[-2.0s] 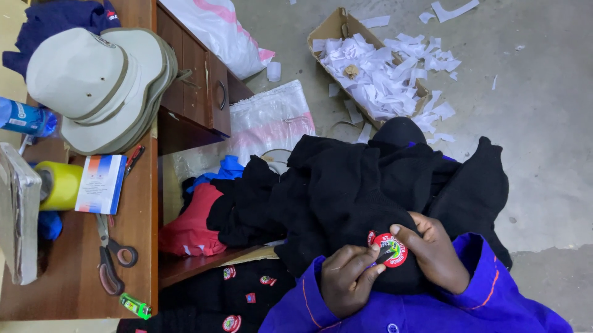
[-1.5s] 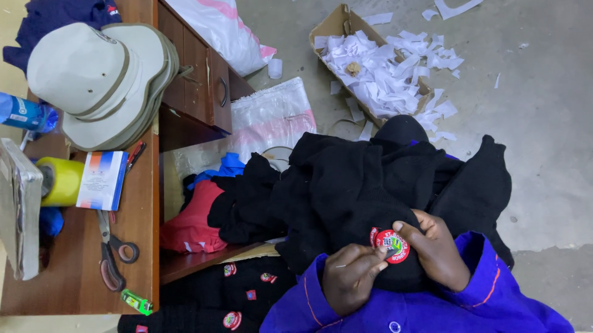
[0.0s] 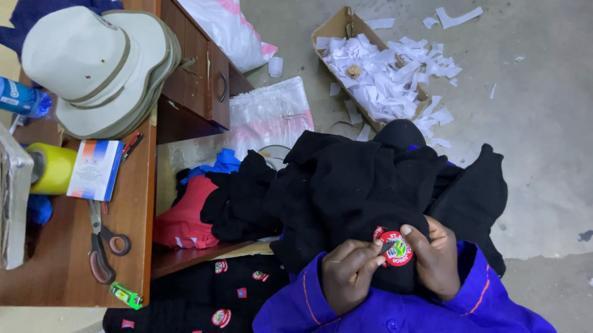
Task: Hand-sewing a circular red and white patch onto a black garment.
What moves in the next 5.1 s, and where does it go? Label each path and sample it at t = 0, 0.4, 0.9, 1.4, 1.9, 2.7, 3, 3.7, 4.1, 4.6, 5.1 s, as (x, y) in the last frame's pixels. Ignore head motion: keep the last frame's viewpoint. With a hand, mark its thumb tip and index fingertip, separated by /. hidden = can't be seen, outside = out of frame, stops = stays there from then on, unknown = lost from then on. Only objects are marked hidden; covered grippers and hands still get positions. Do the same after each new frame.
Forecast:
small purple-handled thread snips: (383, 250) (370, 259) (379, 256) (376, 254) (377, 258) (380, 255) (381, 256) (383, 260) (383, 259) (383, 254) (373, 239)
left hand: (380, 260)/(379, 245) (369, 268)/(373, 247) (373, 262)/(379, 250) (371, 263)/(372, 248) (373, 266)/(375, 251) (373, 264)/(375, 250) (373, 262)/(382, 251) (379, 267)/(382, 252) (377, 265)/(383, 257) (377, 262)/(381, 252) (377, 251)/(389, 237)
right hand: (407, 231)/(404, 236) (405, 223)/(400, 231) (404, 221)/(394, 226) (393, 232)/(390, 233) (392, 235)/(394, 239) (392, 233)/(397, 241) (391, 235)/(396, 244) (392, 234)/(395, 242) (392, 234)/(395, 243) (398, 224)/(391, 234) (399, 229)/(394, 240)

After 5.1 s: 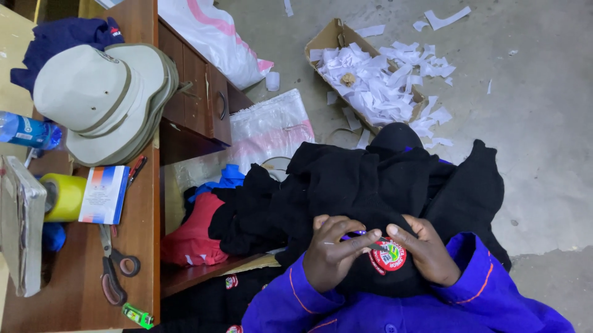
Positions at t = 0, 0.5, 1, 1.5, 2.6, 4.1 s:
small purple-handled thread snips: (365, 240) (367, 244) (372, 244) (374, 240) (374, 268) (373, 260)
left hand: (370, 252)/(379, 238) (366, 251)/(378, 238) (368, 249)/(374, 238) (373, 247)/(379, 239) (374, 276)/(372, 258) (369, 267)/(370, 255)

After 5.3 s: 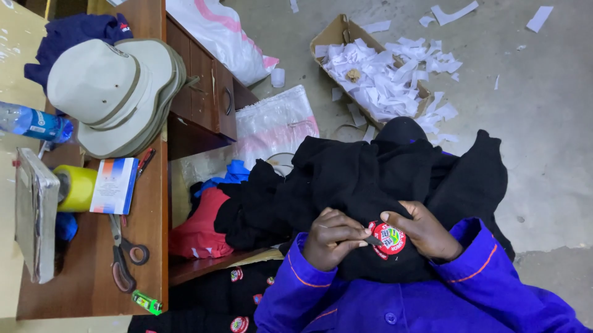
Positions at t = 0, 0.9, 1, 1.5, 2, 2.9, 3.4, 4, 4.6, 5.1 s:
small purple-handled thread snips: (370, 240) (378, 242) (377, 241) (377, 241) (378, 240) (374, 241) (385, 253) (386, 248) stops
left hand: (368, 243)/(368, 236) (371, 247)/(375, 238) (371, 247)/(376, 238) (374, 242)/(374, 237) (373, 243)/(373, 239) (371, 249)/(374, 234) (387, 260)/(385, 243) (388, 256)/(387, 237) (384, 257)/(387, 243) (382, 255)/(388, 242)

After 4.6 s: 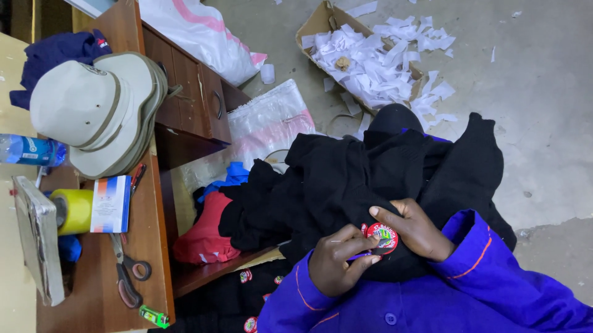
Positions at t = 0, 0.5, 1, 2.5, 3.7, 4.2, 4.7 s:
small purple-handled thread snips: (376, 251) (379, 247) (379, 247) (362, 240) (365, 229) stops
left hand: (374, 259)/(376, 244) (372, 257)/(377, 244) (374, 255)/(378, 244) (363, 245)/(370, 230) (372, 234)/(368, 225) (373, 233)/(369, 221) (376, 231)/(371, 221)

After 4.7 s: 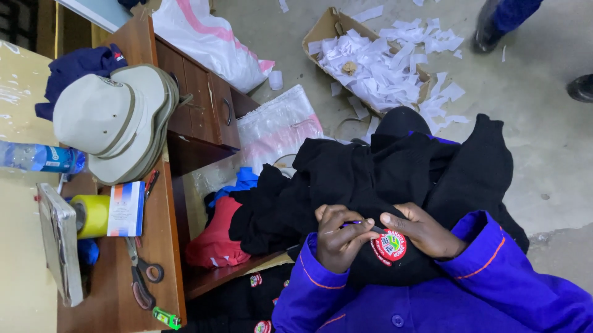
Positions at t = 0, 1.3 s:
right hand: (387, 218)/(391, 237) (394, 209)/(388, 220)

